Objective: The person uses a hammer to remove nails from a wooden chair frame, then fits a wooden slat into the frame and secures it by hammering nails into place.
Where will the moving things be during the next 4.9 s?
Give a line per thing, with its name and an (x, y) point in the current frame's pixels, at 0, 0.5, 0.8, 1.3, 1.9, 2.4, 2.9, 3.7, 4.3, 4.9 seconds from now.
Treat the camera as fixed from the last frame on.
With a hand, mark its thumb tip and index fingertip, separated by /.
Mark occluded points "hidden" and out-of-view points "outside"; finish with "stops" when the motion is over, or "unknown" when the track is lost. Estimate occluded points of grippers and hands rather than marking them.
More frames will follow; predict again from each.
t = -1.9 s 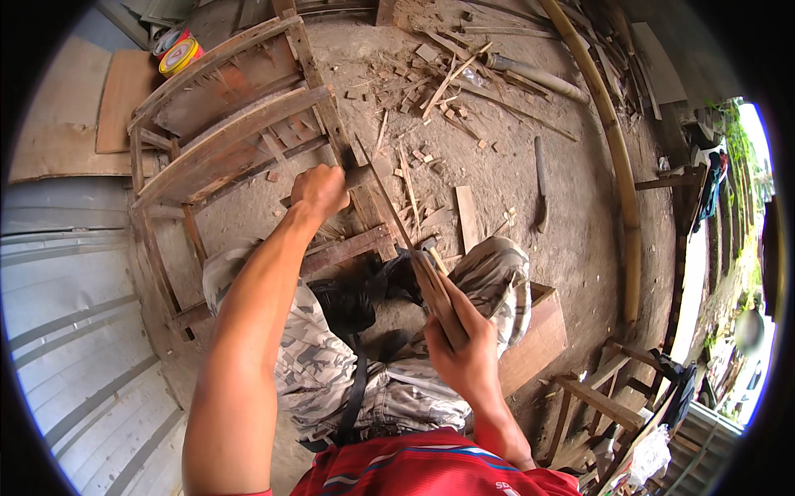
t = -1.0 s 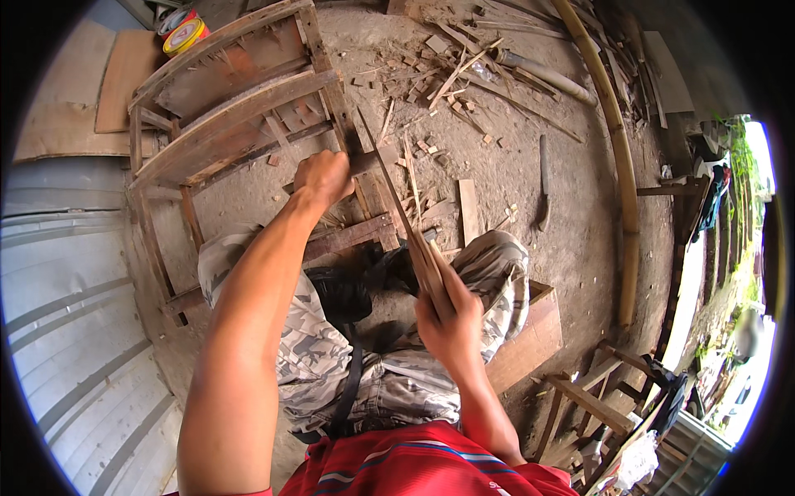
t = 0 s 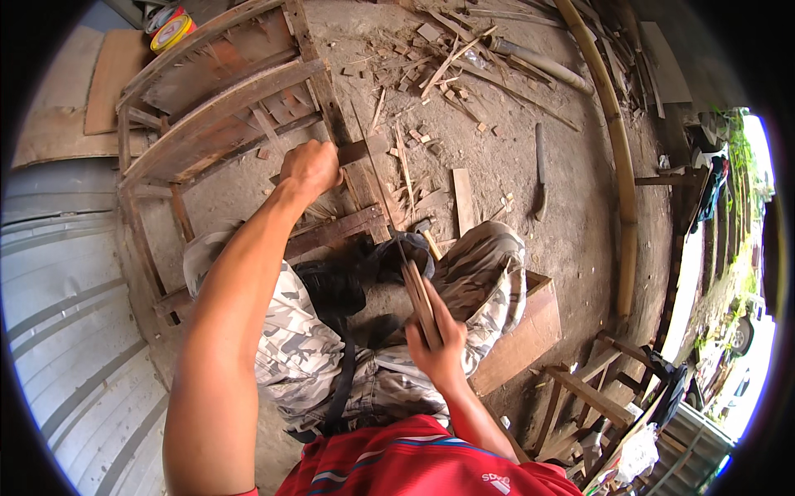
hand saw with wooden handle: (397, 241) (399, 253) (370, 144) (382, 200) (382, 187) (376, 160) (371, 138) (398, 221) (396, 226) (405, 242)
short dark wooden slat: (340, 156) (338, 156) (339, 151) (346, 176) (332, 155) (338, 154) (340, 154) (342, 166) (333, 149) (336, 152)
left hand: (332, 162)/(325, 174) (325, 169)/(319, 174) (327, 167)/(322, 165) (337, 183)/(336, 190) (326, 172)/(315, 172) (322, 168)/(324, 171) (325, 167)/(323, 167) (327, 177)/(325, 179) (321, 168)/(315, 170) (325, 171)/(316, 171)
right hand: (414, 315)/(425, 273) (415, 333)/(430, 288) (384, 220)/(398, 179) (401, 273)/(417, 225) (399, 260)/(410, 211) (396, 240)/(401, 189) (390, 213)/(397, 166) (417, 309)/(428, 247) (421, 313)/(431, 260) (425, 321)/(431, 268)

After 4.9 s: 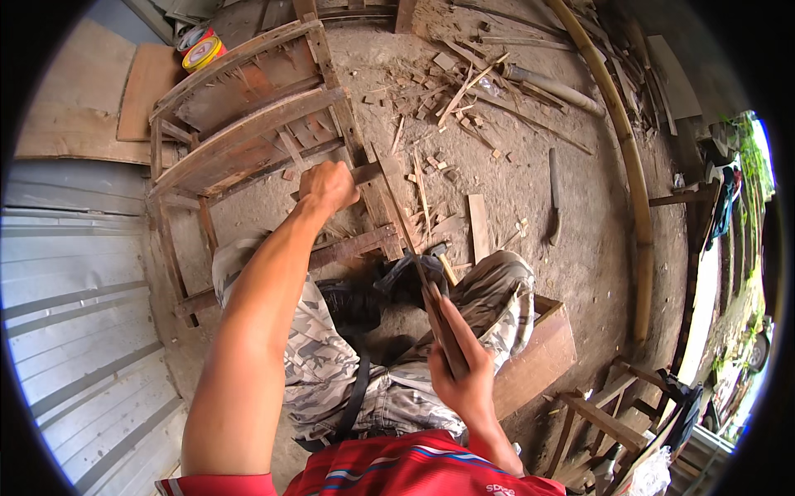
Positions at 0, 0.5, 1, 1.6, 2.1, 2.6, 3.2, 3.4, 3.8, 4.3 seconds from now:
hand saw with wooden handle: (415, 258) (416, 262) (414, 269) (427, 265) (417, 276) (420, 264) (405, 217) (401, 210) (399, 187) (398, 196)
left hand: (344, 193)/(337, 193) (339, 191)/(338, 193) (342, 189)/(338, 189) (349, 187)/(337, 178) (345, 193)/(329, 186) (349, 187)/(331, 173) (347, 187)/(332, 178) (350, 185)/(336, 179) (347, 184)/(335, 183) (345, 187)/(336, 189)
right hand: (431, 333)/(438, 282) (430, 331)/(436, 279) (433, 347)/(436, 299) (438, 344)/(455, 298) (430, 352)/(440, 312) (438, 353)/(450, 309) (423, 290)/(433, 244) (421, 287)/(430, 241) (409, 263)/(422, 214) (411, 269)/(424, 221)

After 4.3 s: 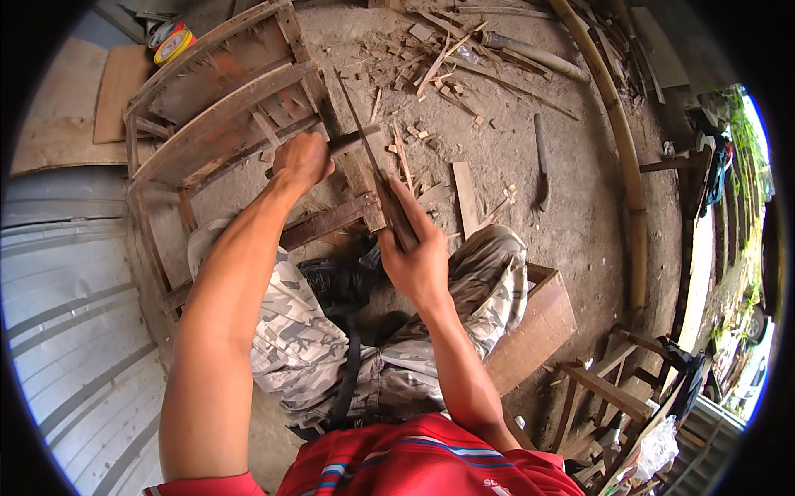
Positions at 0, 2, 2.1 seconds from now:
hand saw with wooden handle: (373, 162) (365, 146) (365, 145)
short dark wooden slat: (334, 145) (339, 164) (338, 162)
left hand: (321, 163)/(312, 166) (330, 187)/(322, 185) (331, 184)/(321, 179)
right hand: (392, 239)/(402, 187) (384, 215)/(391, 168) (381, 212)/(389, 166)

